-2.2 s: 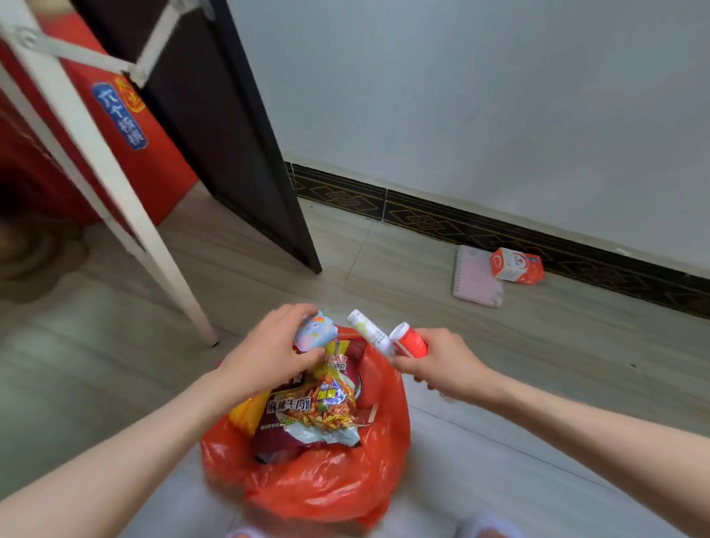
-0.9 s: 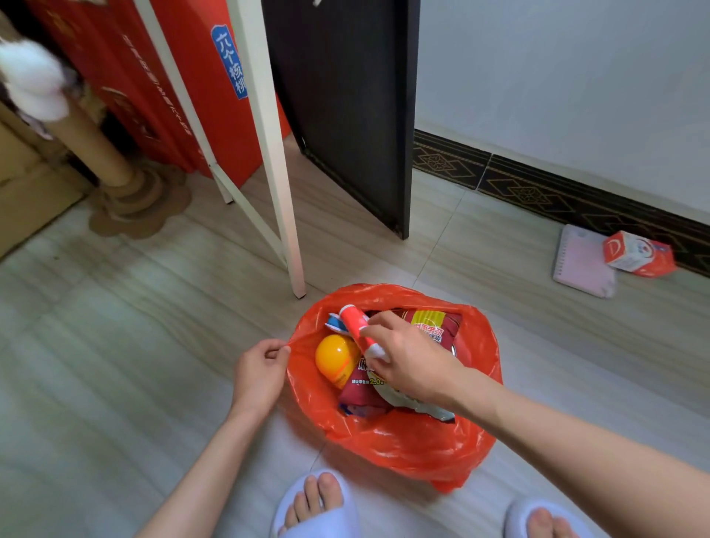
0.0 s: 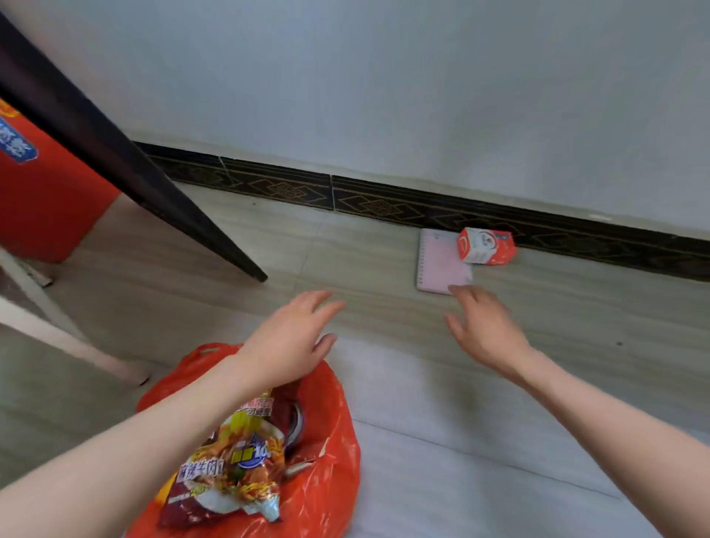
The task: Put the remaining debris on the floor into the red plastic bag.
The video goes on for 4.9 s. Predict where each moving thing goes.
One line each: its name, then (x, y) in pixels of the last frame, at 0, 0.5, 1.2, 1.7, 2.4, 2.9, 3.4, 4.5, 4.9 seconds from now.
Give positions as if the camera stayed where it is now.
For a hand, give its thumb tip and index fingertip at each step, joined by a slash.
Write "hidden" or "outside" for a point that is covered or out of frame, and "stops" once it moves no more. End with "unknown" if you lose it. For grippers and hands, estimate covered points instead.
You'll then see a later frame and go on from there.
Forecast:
red plastic bag: (272, 455) (272, 455) (272, 455) (272, 455) (272, 455) (272, 455) (235, 499) (211, 525) outside
pink spiral notebook: (443, 262) (446, 261) (429, 268) (346, 292) (167, 443) (243, 523) stops
red and white carton: (486, 246) (486, 242) (483, 276) (424, 288) (252, 359) (179, 456) (184, 455) (203, 495) (211, 517)
left hand: (338, 330)/(341, 299) (457, 282)/(421, 253) (442, 297)/(409, 254) (351, 342)/(318, 278) outside/(112, 450) (122, 501)/(131, 486) (119, 511)/(121, 514) (97, 457)/(102, 467) (89, 473)/(94, 484)
right hand: (447, 315)/(451, 287) (465, 241)/(508, 240) (466, 285)/(499, 256) (406, 301)/(426, 274) (216, 377)/(270, 322) (161, 511)/(173, 422) (170, 501)/(171, 434) outside/(212, 520) (349, 453)/(348, 439)

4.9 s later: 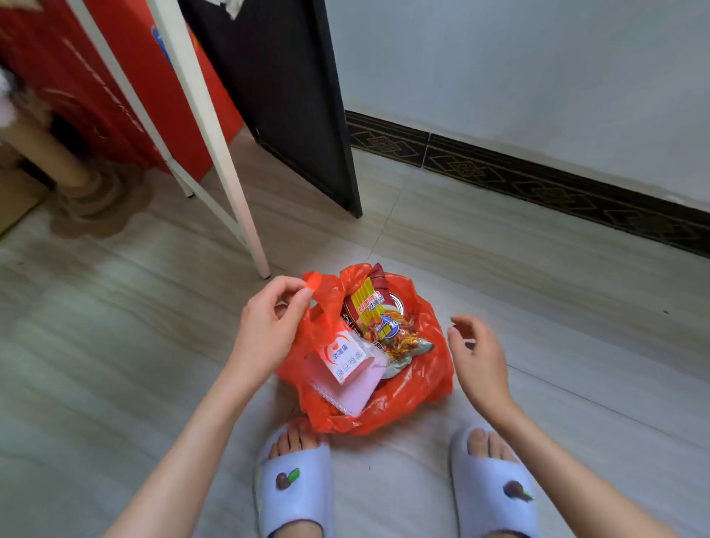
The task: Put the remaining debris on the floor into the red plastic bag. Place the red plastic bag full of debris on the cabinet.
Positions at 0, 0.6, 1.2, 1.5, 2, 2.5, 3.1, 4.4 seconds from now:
red plastic bag: (368, 355) (370, 355) (379, 355) (382, 376) (374, 358) (400, 288) hidden hidden
pink spiral notebook: (353, 383) (353, 383) (369, 373) (382, 394) (351, 381) (365, 318) hidden hidden
red and white carton: (342, 352) (342, 352) (346, 359) (345, 416) (316, 393) (290, 279) hidden hidden
left hand: (311, 286)/(314, 293) (333, 311)/(338, 313) (297, 272)/(310, 287) (263, 328)/(277, 366) (273, 291)/(285, 297) (160, 219)/(155, 219) unknown
right hand: (449, 326)/(446, 321) (432, 362)/(433, 373) (454, 312)/(473, 321) (507, 328)/(532, 331) (505, 302)/(510, 313) (622, 133)/(660, 105) unknown

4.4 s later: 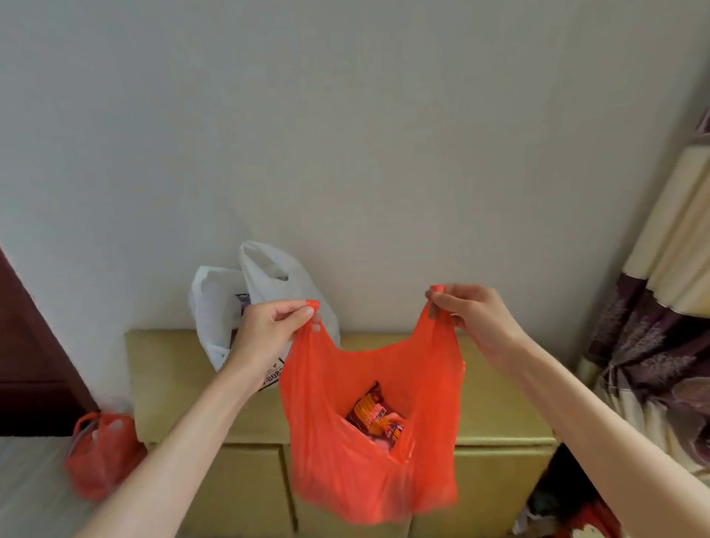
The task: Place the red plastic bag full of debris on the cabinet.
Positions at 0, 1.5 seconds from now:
red plastic bag: (373, 427) (390, 281)
pink spiral notebook: (380, 445) (382, 291)
left hand: (308, 310)/(317, 303) (354, 251)/(357, 253)
right hand: (429, 296)/(424, 300) (416, 242)/(413, 244)

